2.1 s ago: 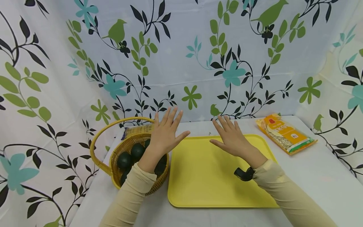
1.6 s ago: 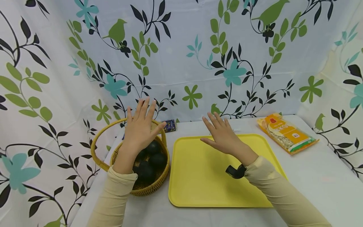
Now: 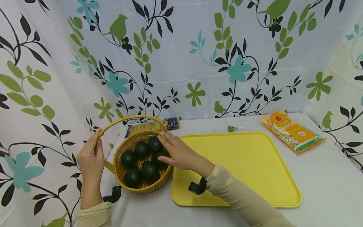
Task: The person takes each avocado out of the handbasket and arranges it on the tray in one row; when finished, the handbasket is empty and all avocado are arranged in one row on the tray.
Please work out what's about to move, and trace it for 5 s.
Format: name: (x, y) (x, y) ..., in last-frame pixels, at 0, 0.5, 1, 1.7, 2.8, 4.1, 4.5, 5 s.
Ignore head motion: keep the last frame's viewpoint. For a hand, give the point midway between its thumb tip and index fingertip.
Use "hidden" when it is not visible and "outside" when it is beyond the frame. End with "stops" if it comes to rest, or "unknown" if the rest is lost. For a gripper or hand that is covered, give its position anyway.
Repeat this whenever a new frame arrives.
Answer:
dark green avocado: (128, 159) (128, 159) (128, 159) (128, 159) (126, 158) (125, 157) (125, 153) (134, 148)

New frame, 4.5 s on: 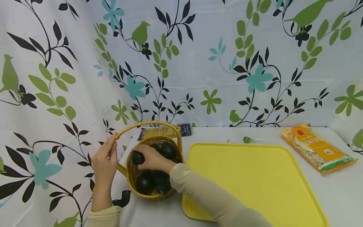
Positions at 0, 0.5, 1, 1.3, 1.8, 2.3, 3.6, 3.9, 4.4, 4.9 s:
dark green avocado: (138, 158) (149, 154) (177, 143) (199, 135) (201, 144) (197, 149) (194, 150) stops
right hand: (132, 158) (142, 153) (174, 145) (195, 137) (196, 143) (192, 148) (188, 149) (188, 149) (190, 148) (190, 146)

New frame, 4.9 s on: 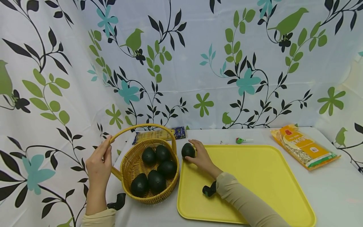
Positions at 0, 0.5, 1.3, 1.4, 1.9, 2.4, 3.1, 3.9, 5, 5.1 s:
right hand: (184, 148) (181, 141) (163, 136) (161, 138) (147, 152) (142, 151) (139, 144) (141, 151) (143, 157) (143, 157)

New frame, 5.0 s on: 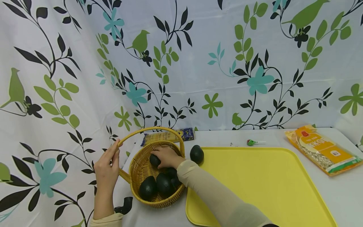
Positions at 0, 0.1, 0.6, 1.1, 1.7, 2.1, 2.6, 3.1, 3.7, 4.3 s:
dark green avocado: (156, 160) (156, 160) (154, 161) (149, 163) (149, 165) (149, 164) (155, 152) (162, 150) (177, 148) (210, 132)
right hand: (151, 160) (151, 159) (147, 160) (142, 165) (143, 166) (144, 165) (148, 152) (155, 149) (174, 150) (205, 134)

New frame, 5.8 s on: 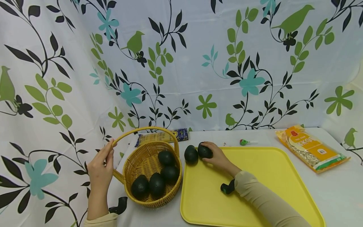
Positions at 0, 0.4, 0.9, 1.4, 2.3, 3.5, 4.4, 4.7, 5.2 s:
right hand: (199, 151) (198, 151) (198, 151) (200, 134) (176, 133) (150, 156) (148, 153) (147, 155) (147, 157)

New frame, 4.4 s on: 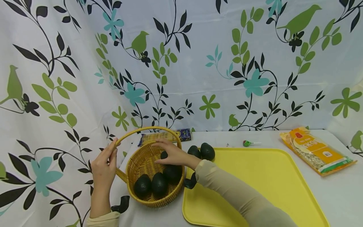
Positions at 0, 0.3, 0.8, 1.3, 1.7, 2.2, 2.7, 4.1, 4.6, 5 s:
dark green avocado: (166, 156) (166, 156) (166, 156) (166, 156) (162, 161) (162, 162) (160, 162) (189, 146) (223, 131) (228, 137)
right hand: (151, 153) (150, 154) (150, 156) (152, 160) (156, 161) (156, 163) (154, 162) (183, 146) (217, 131) (220, 136)

